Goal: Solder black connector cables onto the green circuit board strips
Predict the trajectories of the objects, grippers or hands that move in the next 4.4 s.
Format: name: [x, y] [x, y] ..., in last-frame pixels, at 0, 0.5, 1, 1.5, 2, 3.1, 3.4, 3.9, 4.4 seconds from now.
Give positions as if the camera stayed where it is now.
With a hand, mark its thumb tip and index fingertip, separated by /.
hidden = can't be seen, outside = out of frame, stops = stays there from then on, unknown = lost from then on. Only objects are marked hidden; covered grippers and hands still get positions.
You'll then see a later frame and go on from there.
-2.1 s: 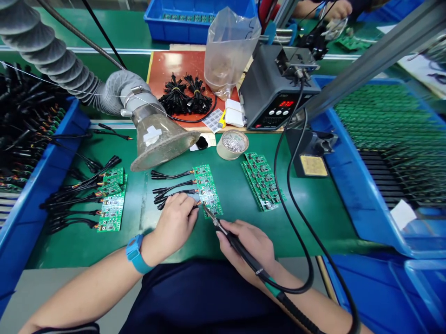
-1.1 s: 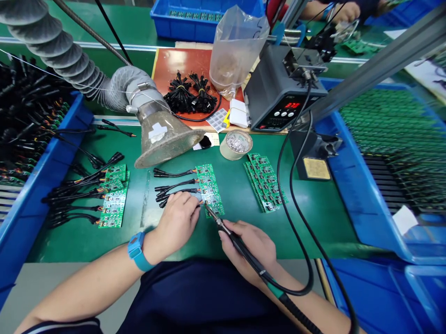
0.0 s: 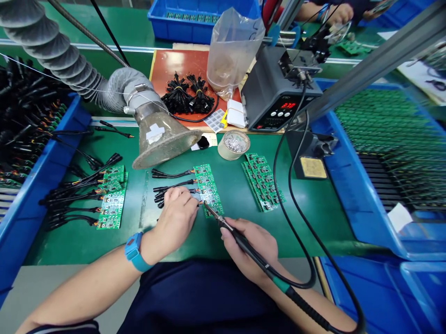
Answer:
soldering iron with black and green handle: [248, 248] [244, 245] [246, 245] [245, 241] [247, 240] stops

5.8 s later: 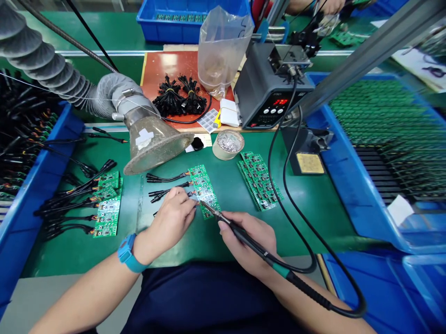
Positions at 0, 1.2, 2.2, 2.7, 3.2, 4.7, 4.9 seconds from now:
soldering iron with black and green handle: [247, 239] [251, 235] [245, 235] [265, 191] [256, 189] [242, 189] [230, 187]
black two-plug connector cable: hidden hidden hidden hidden hidden [201, 222] [191, 218]
left hand: [196, 207]/[200, 209] [197, 208]/[201, 206] [196, 208]/[200, 208] [197, 206]/[200, 207] [173, 212]/[174, 212] [212, 195]/[199, 189] [208, 195]/[197, 190]
right hand: [223, 222]/[221, 217] [225, 218]/[223, 212] [220, 216]/[217, 216] [238, 174]/[238, 167] [236, 169]/[234, 162] [221, 171]/[210, 154] [212, 179]/[202, 169]

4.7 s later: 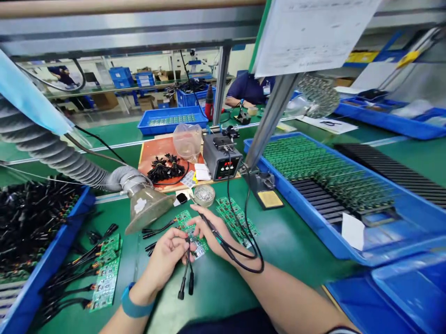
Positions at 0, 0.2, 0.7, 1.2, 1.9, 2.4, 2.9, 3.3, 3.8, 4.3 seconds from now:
soldering iron with black and green handle: [215, 232] [206, 232] [207, 233] [207, 233] [203, 234] [203, 231] [201, 232] [201, 233] [202, 233] [208, 231]
black two-plug connector cable: [187, 267] [179, 265] [179, 256] [178, 259] [181, 251] [181, 249] [178, 246] [178, 244] [180, 245] [180, 247]
left hand: [191, 240]/[185, 238] [189, 241]/[184, 239] [189, 242]/[184, 240] [189, 239]/[188, 244] [191, 241]/[189, 248] [185, 243]/[188, 236] [181, 239]/[179, 235] [180, 237]/[179, 235] [184, 238]/[183, 241] [187, 240]/[183, 238]
right hand: [196, 220]/[189, 208] [192, 227]/[185, 221] [188, 236]/[186, 222] [189, 237]/[186, 221] [190, 240]/[184, 223] [186, 236]/[186, 221] [186, 235]/[185, 224] [187, 235]/[186, 224] [187, 234]/[186, 225] [195, 227]/[192, 215]

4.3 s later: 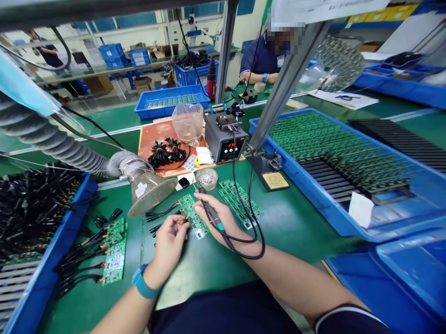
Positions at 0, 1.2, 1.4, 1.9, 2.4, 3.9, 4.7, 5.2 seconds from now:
soldering iron with black and green handle: [211, 212] [236, 262] [234, 264] [233, 265] [235, 266] [231, 263] [232, 261] [233, 260]
black two-plug connector cable: [183, 228] [190, 242] stops
left hand: [189, 221]/[185, 220] [194, 240]/[196, 243] [195, 241]/[196, 242] [195, 240]/[196, 241] [195, 241]/[196, 243] stops
right hand: [197, 209]/[194, 197] [219, 254]/[212, 244] [217, 257]/[210, 244] [217, 259]/[209, 245] [219, 258]/[211, 245] [214, 253]/[207, 245] [215, 252]/[208, 246] [216, 250]/[209, 243]

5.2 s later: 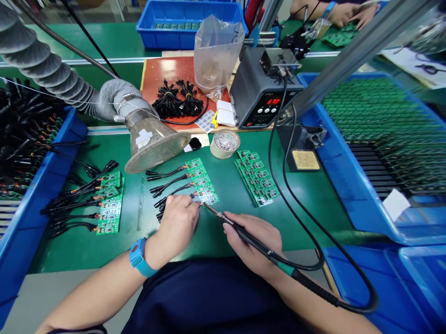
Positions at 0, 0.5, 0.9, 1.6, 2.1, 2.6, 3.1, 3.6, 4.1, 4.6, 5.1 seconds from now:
soldering iron with black and green handle: [251, 239] [246, 237] [247, 238] [256, 238] [255, 237] [248, 231] [246, 232] [253, 234] [247, 231] [254, 231] [250, 225]
right hand: [228, 223]/[222, 216] [224, 222]/[218, 214] [224, 223]/[220, 215] [230, 222]/[225, 214] [230, 219]/[226, 213] [226, 218]/[222, 213] [225, 219]/[220, 212] [228, 219]/[224, 212] [225, 218]/[220, 212] [230, 215]/[225, 210] [228, 212]/[223, 208]

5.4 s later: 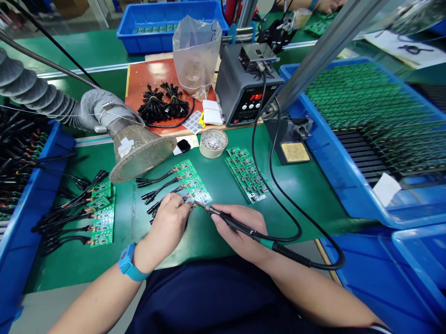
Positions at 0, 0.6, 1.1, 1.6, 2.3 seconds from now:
soldering iron with black and green handle: [237, 225] [246, 227] [242, 230] [243, 235] [257, 160]
right hand: [215, 215]/[211, 211] [221, 215]/[216, 210] [218, 216]/[213, 214] [219, 220]/[213, 215] [237, 142]/[233, 133]

